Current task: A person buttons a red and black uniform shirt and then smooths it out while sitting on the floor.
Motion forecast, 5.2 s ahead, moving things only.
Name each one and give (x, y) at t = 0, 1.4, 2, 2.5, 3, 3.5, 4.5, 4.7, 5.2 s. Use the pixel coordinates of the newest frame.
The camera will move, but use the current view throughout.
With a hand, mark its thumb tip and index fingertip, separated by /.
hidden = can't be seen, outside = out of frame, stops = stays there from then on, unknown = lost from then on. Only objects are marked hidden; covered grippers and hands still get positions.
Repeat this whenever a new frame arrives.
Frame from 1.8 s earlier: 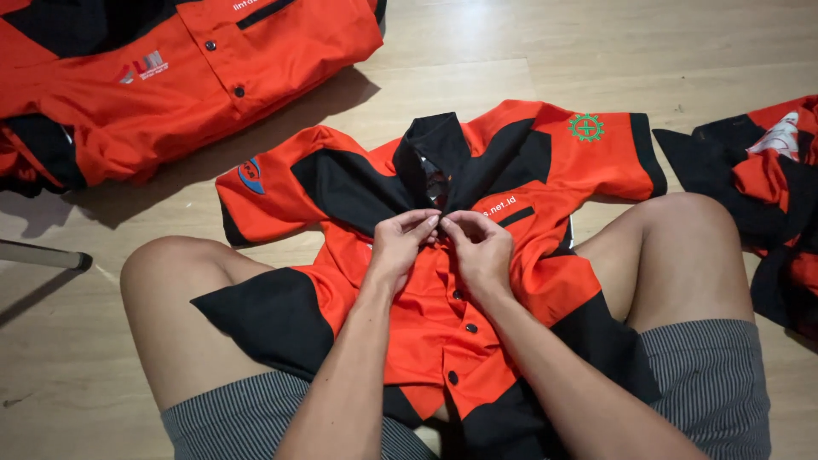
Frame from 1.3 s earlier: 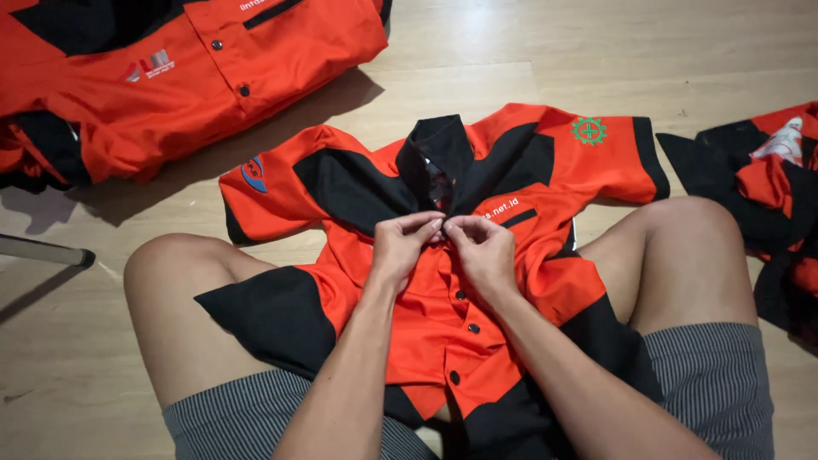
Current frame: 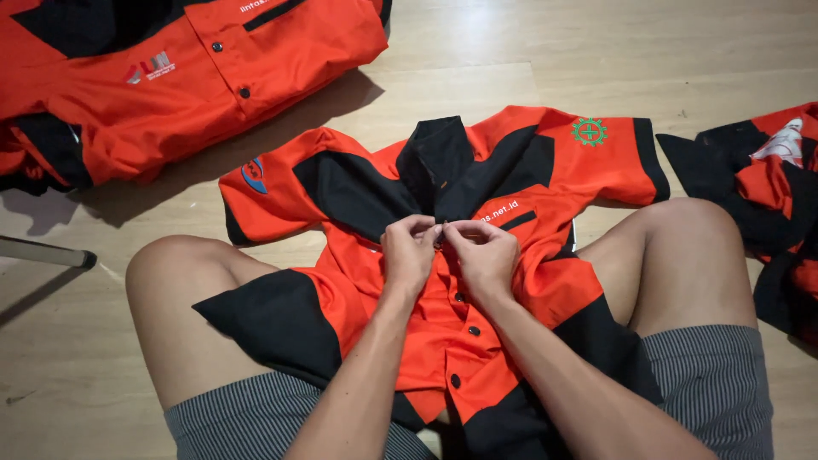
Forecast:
red and black uniform shirt: (444, 268) (436, 273) (441, 269) (439, 281) stops
left hand: (438, 229)/(437, 220) (424, 207)/(409, 203) (427, 164)/(419, 152) (382, 200)/(398, 173) (398, 198)/(398, 191) (396, 196)/(389, 195) (384, 183)/(377, 174) (396, 177)/(385, 178) (395, 188)/(386, 180)
right hand: (443, 228)/(447, 223) (456, 264)/(476, 229) (431, 146)/(426, 137) (481, 221)/(503, 142) (455, 204)/(478, 182) (478, 186)/(474, 185) (493, 159)/(481, 180) (471, 163)/(475, 160) (458, 215)/(498, 190)

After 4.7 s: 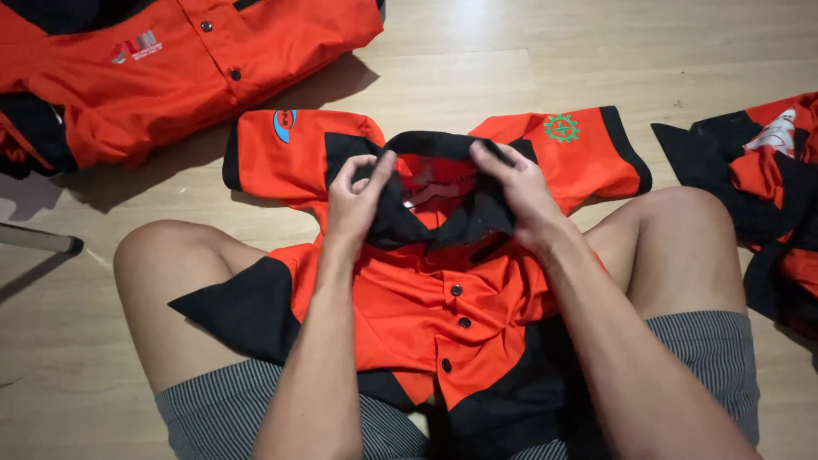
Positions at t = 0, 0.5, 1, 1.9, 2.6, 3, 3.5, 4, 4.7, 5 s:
red and black uniform shirt: (432, 271) (433, 270) (434, 265) (438, 267) (439, 250) (435, 242) (437, 239) (429, 21) (450, 158) (449, 158)
left hand: (393, 161)/(381, 163) (391, 173)/(382, 165) (342, 168)/(331, 143) (390, 166)/(337, 140) (361, 148)/(369, 135) (356, 171)/(330, 136) (358, 201)/(339, 221) outside (317, 199)/(311, 204) (316, 200)/(291, 215)
right hand: (469, 147)/(473, 144) (454, 201)/(496, 176) (492, 171)/(494, 158) (474, 170)/(487, 185) (494, 147)/(482, 135) (507, 174)/(527, 150) (519, 168)/(553, 183) unknown

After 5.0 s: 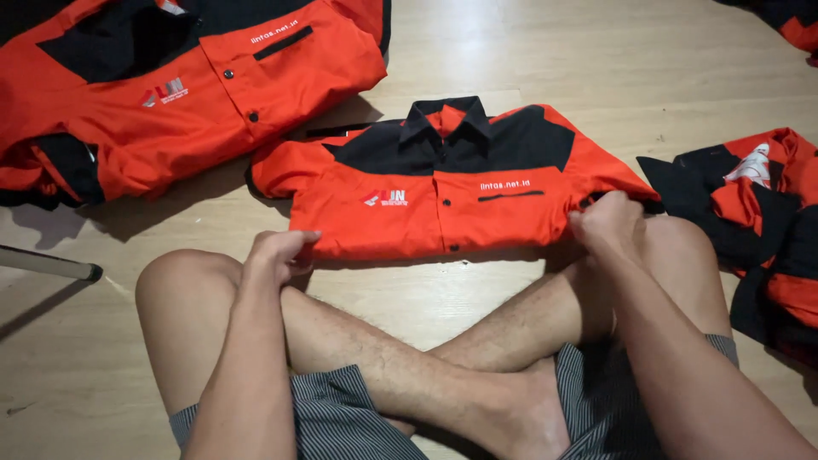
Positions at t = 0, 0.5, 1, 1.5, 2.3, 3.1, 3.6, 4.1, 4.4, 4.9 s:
red and black uniform shirt: (446, 189) (440, 208) (441, 202) (439, 201) (439, 197) (438, 202) (436, 205) (433, 198) (434, 199) (426, 183)
left hand: (323, 228)/(299, 242) (310, 252)/(285, 244) (318, 221)/(286, 226) (325, 193)/(291, 212) (287, 183)/(235, 185) (311, 210)/(285, 232) (309, 226)/(290, 239) (379, 130)/(374, 113) (412, 134)/(373, 115) (407, 112)/(401, 129)
right hand: (571, 213)/(589, 208) (565, 223)/(596, 218) (559, 219)/(597, 193) (550, 188)/(604, 198) (555, 198)/(592, 199) (561, 188)/(595, 201) (553, 197)/(591, 203) (524, 136)/(559, 139) (453, 114)/(492, 121) (424, 132)/(430, 129)

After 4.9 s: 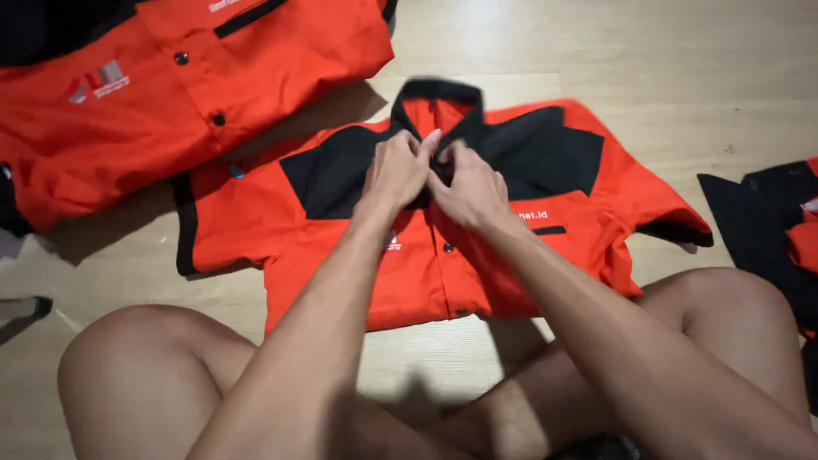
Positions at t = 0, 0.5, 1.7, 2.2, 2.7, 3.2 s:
red and black uniform shirt: (442, 224) (441, 215) (443, 215) (442, 235) (443, 249) (444, 246)
left hand: (420, 128)/(411, 146) (367, 177)/(329, 144) (365, 168)/(348, 168) (307, 249)/(266, 275) (309, 257)/(276, 268) (302, 258)/(289, 260)
right hand: (443, 158)/(451, 153) (467, 181)/(514, 129) (597, 222)/(664, 216) (588, 232)/(626, 253) (590, 248)/(612, 254) (584, 250)/(601, 257)

